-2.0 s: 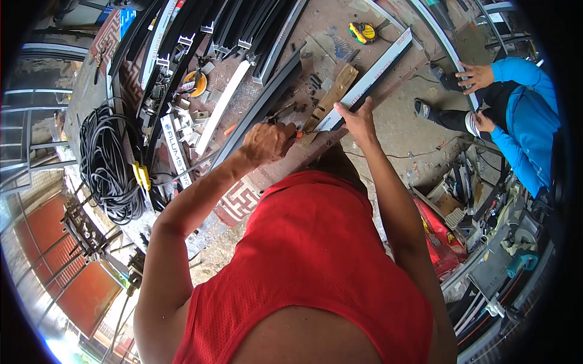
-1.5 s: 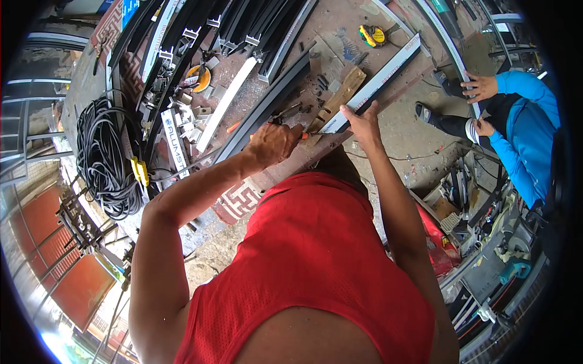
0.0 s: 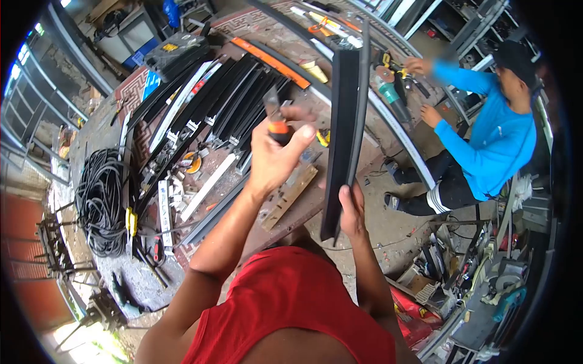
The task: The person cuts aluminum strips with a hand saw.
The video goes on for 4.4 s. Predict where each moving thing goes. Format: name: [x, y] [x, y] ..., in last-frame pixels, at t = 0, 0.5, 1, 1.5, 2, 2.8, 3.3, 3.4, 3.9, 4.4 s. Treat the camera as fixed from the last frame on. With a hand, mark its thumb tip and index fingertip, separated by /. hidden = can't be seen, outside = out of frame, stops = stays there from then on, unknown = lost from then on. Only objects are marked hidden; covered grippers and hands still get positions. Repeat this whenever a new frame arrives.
orange and black utility knife: [278, 127] [271, 205] [273, 237] [267, 225] [269, 250] [275, 226] [246, 212] [250, 212] [262, 217] [265, 224]
black aluminum profile with white film: [344, 141] [341, 132] [376, 170] [367, 170] [409, 181] [365, 143] [353, 147] [353, 148] [369, 163] [378, 165]
left hand: [313, 129]/[308, 120] [265, 216]/[291, 196] [291, 252]/[301, 216] [285, 247]/[296, 209] [290, 267]/[304, 230] [255, 201]/[291, 226] [242, 186]/[272, 183] [245, 187]/[273, 182] [270, 196]/[278, 195] [273, 206]/[278, 199]
right hand: [344, 186]/[333, 171] [330, 153]/[304, 145] [422, 99]/[415, 103] [413, 106]/[405, 106] [490, 100]/[463, 102] [462, 86]/[428, 61] [447, 101]/[441, 95] [446, 107]/[439, 101] [460, 138]/[449, 123] [463, 146]/[462, 136]

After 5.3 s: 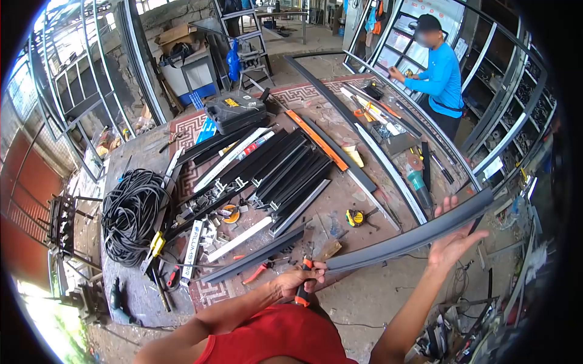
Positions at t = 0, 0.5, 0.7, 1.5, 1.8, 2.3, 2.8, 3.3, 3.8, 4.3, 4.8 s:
orange and black utility knife: [304, 280] [289, 276] [301, 270] [298, 272] [301, 272] [271, 272] [305, 267] [225, 156] [217, 156] [222, 169] [272, 257]
black aluminum profile with white film: [410, 239] [391, 268] [359, 288] [357, 303] [358, 303] [363, 303] [370, 223] [245, 148] [245, 155] hidden hidden
black aluminum profile: hidden hidden hidden hidden hidden hidden [218, 144] [218, 144] [223, 142] [244, 135] [345, 236]
left hand: [322, 271]/[324, 267] [300, 282]/[302, 268] [307, 282]/[303, 266] [300, 275]/[295, 271] [303, 275]/[296, 272] [271, 275]/[266, 273] [324, 278]/[318, 249] [233, 164]/[228, 156] [224, 164]/[219, 160] [224, 169]/[222, 166] [287, 256]/[289, 256]
right hand: [487, 224]/[472, 198] [387, 255]/[393, 246] [342, 276]/[352, 273] [322, 282]/[335, 274] [321, 282]/[335, 273] [326, 286]/[337, 275] [396, 203]/[373, 182] [337, 270]/[338, 271] [335, 269]/[341, 274] [306, 235]/[311, 228] [385, 213]/[359, 204]

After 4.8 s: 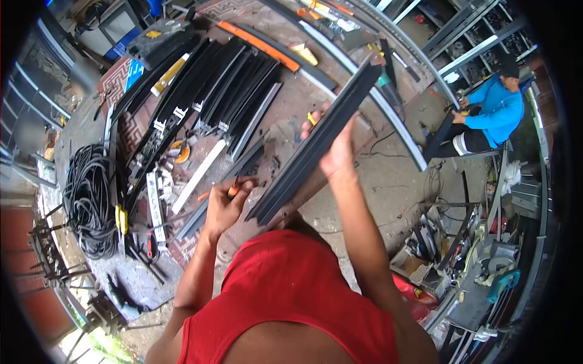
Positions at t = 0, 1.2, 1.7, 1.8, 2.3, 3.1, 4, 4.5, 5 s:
orange and black utility knife: [234, 190] [246, 197] [158, 88] [141, 82] [122, 98] [123, 200] [227, 219] [241, 215] [253, 247]
black aluminum profile: [314, 144] [314, 131] [186, 68] [182, 81] [182, 81] [182, 81] hidden hidden hidden
black aluminum profile with BRIGHTER film: hidden [148, 82] [148, 82] [148, 82] [156, 77] [121, 148] [256, 134] [288, 160] [341, 174]
left hand: [251, 184]/[254, 183] [264, 214]/[251, 179] [170, 91]/[160, 84] [152, 79]/[143, 84] [134, 104]/[127, 97] [130, 201]/[118, 188] [227, 218]/[229, 199] [256, 215]/[267, 191] [274, 246]/[279, 215]
right hand: [359, 111]/[324, 104] [332, 117]/[303, 114] [327, 175]/[326, 177] [338, 186]/[338, 190] [321, 200]/[328, 200] [323, 209]/[330, 204] [280, 110]/[266, 113] [333, 118]/[294, 114] [416, 97]/[394, 100]

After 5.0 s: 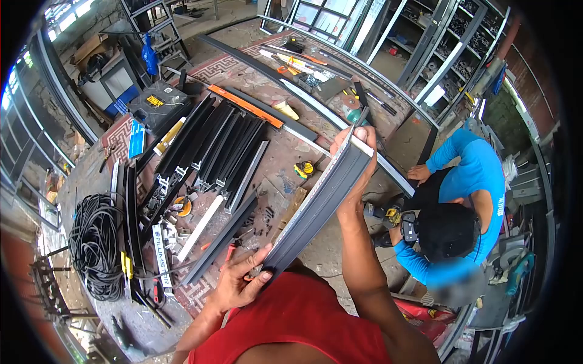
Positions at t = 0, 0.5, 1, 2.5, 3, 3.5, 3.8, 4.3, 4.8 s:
orange and black utility knife: [250, 275] [251, 276] [261, 278] [206, 245] [217, 247] [250, 250] [260, 248] [266, 248] [254, 251]
black aluminum profile with BRIGHTER film: [317, 207] [315, 210] [330, 211] [296, 193] [349, 181] [319, 257] [332, 258] [331, 257] [336, 253]
left hand: [268, 274]/[269, 246] [270, 275]/[269, 247] [278, 276]/[280, 249] [209, 222]/[213, 220] [227, 240]/[223, 246] [254, 254]/[250, 250] [264, 253]/[256, 251] [267, 251]/[258, 250] [257, 251]/[248, 251]
right hand: [360, 132]/[345, 139] [339, 160]/[334, 156] [379, 136]/[358, 152] [364, 155]/[354, 156] [416, 130]/[378, 111] [294, 246]/[299, 243] [292, 245]/[299, 241] [291, 244]/[299, 242] [310, 236]/[314, 234]

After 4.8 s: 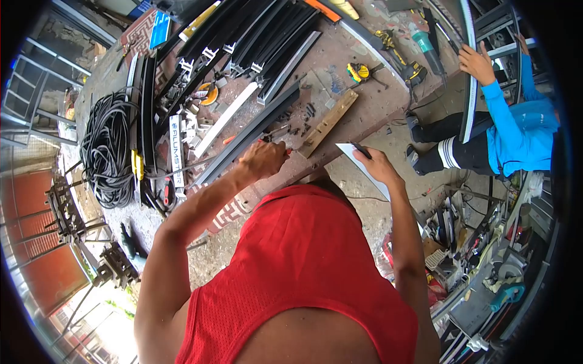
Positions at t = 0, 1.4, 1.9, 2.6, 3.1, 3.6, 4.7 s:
orange and black utility knife: [285, 153] [275, 126] [271, 91] outside [403, 27] outside [412, 74]
black aluminum profile with BRIGHTER film: [375, 177] [373, 147] [346, 136] [406, 79] [406, 69] [417, 45] [434, 91]
left hand: [288, 153]/[278, 152] [293, 106]/[293, 113] [301, 69]/[300, 78] [455, 17]/[439, 12] [426, 39]/[410, 26] [430, 19]/[415, 7] [411, 82]/[415, 65]
right hand: [354, 150]/[357, 148] [442, 178]/[432, 159] [340, 159]/[359, 122] [431, 85]/[386, 50] [416, 68]/[390, 47] [441, 49]/[395, 41] [422, 109]/[399, 77]

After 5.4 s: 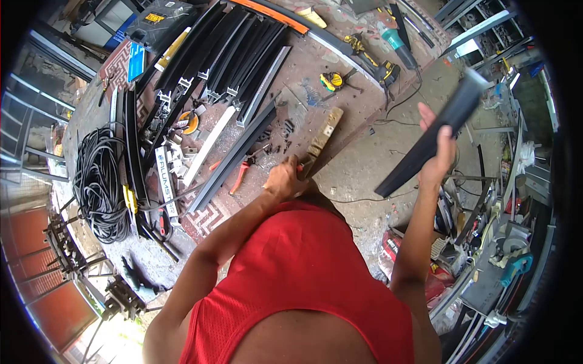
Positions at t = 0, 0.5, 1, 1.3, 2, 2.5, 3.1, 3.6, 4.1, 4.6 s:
orange and black utility knife: [300, 168] [268, 162] [276, 153] [286, 161] [298, 166] [300, 168] [298, 186] [301, 170] [136, 157] [105, 145]
black aluminum profile with BRIGHTER film: [433, 138] [356, 179] [361, 181] [354, 195] [323, 178] [322, 176] [324, 172] [355, 95] [132, 119] [135, 131]
wooden block: [322, 139] [310, 135] stops
left hand: [311, 179]/[295, 167] [279, 166]/[268, 163] [280, 158]/[273, 154] [289, 171]/[286, 167] [304, 170]/[294, 171] [307, 170]/[297, 170] [304, 185]/[294, 187] [331, 178]/[302, 149] [152, 151]/[138, 157] [108, 146]/[103, 147]
right hand: [447, 127]/[432, 110] [331, 181]/[346, 172] [333, 183]/[347, 172] [324, 186]/[340, 180] [324, 185]/[333, 178] [323, 184]/[333, 180] [329, 182]/[336, 179] [390, 73]/[332, 68] [334, 156]/[337, 156] [309, 127]/[313, 123]

